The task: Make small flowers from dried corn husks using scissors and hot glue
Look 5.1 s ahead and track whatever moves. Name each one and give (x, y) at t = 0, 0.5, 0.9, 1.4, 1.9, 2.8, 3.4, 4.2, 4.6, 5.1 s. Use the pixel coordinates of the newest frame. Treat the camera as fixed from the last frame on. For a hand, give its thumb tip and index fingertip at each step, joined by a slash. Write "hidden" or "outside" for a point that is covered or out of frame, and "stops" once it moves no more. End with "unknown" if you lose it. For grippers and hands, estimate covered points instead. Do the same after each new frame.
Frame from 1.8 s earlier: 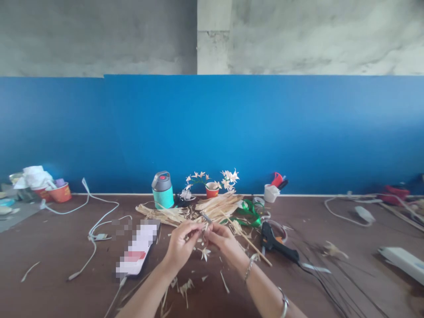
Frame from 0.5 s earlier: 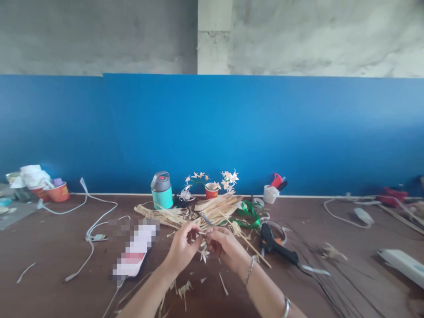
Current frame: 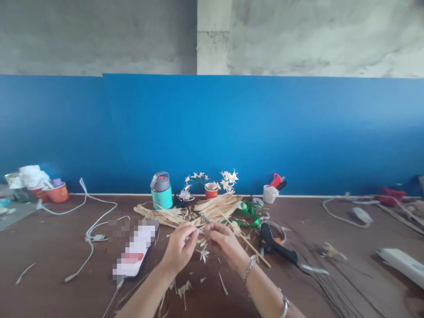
small corn husk strip: (201, 231) (200, 233) (199, 230) (191, 226) (204, 230) stops
left hand: (197, 231)/(199, 241) (198, 231)/(196, 243) (195, 228)/(194, 240) (191, 224)/(191, 234) (201, 237)/(207, 226) (198, 232)/(202, 232) (199, 231)/(199, 241) (201, 232)/(198, 245) (200, 231)/(198, 244) (198, 229)/(199, 237)

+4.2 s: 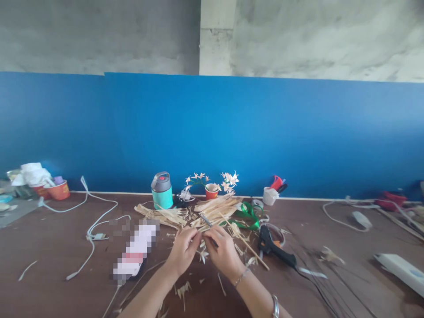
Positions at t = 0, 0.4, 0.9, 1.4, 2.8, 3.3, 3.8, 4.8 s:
left hand: (201, 233)/(198, 246) (200, 232)/(198, 245) (198, 230)/(199, 238) (200, 234)/(200, 242) (202, 237)/(208, 233) (201, 237)/(202, 241) (201, 238)/(201, 243) (200, 231)/(203, 235)
right hand: (207, 237)/(202, 241) (208, 235)/(204, 239) (211, 232)/(207, 233) (207, 235)/(204, 236) (207, 234)/(206, 242) (207, 235)/(207, 241) (208, 234)/(208, 242) (203, 238)/(202, 246)

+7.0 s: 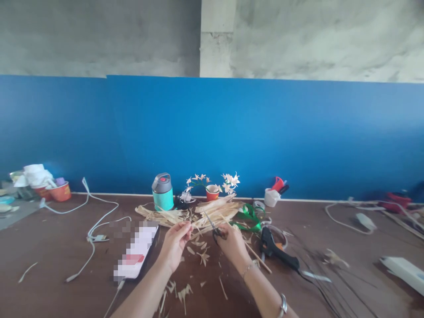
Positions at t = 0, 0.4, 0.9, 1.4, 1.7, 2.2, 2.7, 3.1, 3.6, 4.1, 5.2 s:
black-handled scissors: (215, 229) (206, 237) (200, 244) (200, 244) (202, 243) (215, 233) (212, 232) stops
small corn husk strip: (195, 227) (183, 220) (193, 224) (193, 224) (194, 225) (199, 226) (205, 232) (205, 235) (206, 235) (204, 237) (204, 233)
left hand: (191, 226)/(190, 225) (181, 219)/(177, 218) (190, 224)/(189, 223) (192, 225)/(190, 224) (191, 225)/(189, 223) (198, 229)/(200, 228) (205, 234)/(207, 239) (207, 238)/(208, 248) (208, 239)/(206, 247) (209, 240)/(207, 250) (210, 240)/(209, 248)
right hand: (219, 237)/(216, 229) (202, 243)/(202, 236) (194, 248)/(196, 244) (193, 247)/(196, 244) (195, 243)/(198, 242) (220, 242)/(221, 236) (212, 230)/(210, 237) (207, 231)/(209, 238) (209, 229)/(207, 235) (205, 233)/(211, 245) (208, 227)/(213, 240)

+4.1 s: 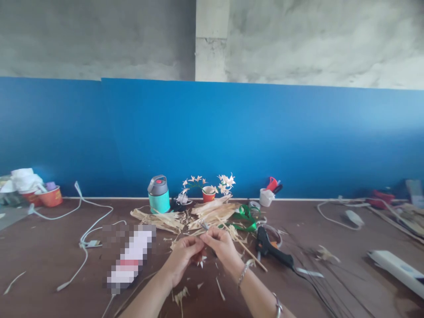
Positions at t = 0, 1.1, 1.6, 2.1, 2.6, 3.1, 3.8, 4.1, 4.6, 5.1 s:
black hot glue gun: (270, 247) (270, 247) (264, 244) (240, 219) (222, 221) (219, 231) (215, 245) stops
left hand: (205, 240)/(204, 251) (206, 241)/(206, 249) (206, 239)/(206, 246) (207, 241)/(207, 249) (206, 246)/(206, 254) (197, 232)/(200, 240) (198, 234)/(199, 243) stops
right hand: (201, 234)/(208, 246) (204, 228)/(210, 240) (275, 253)/(270, 239) (229, 227)/(233, 223) (212, 233)/(214, 226) unknown

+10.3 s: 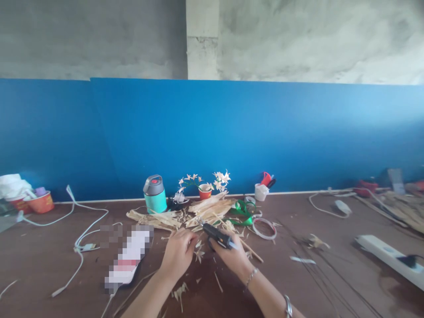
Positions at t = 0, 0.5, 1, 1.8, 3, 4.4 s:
black hot glue gun: (217, 236) (219, 230) (236, 234) (265, 240) stops
small corn husk strip: (198, 233) (200, 233) (191, 228) (184, 226) (194, 231) (196, 231)
left hand: (196, 237)/(198, 243) (196, 235)/(197, 242) (191, 228)/(193, 235) (185, 226)/(187, 231) (195, 232)/(196, 242) (194, 235)/(196, 242)
right hand: (212, 239)/(212, 243) (223, 238)/(220, 230) unknown

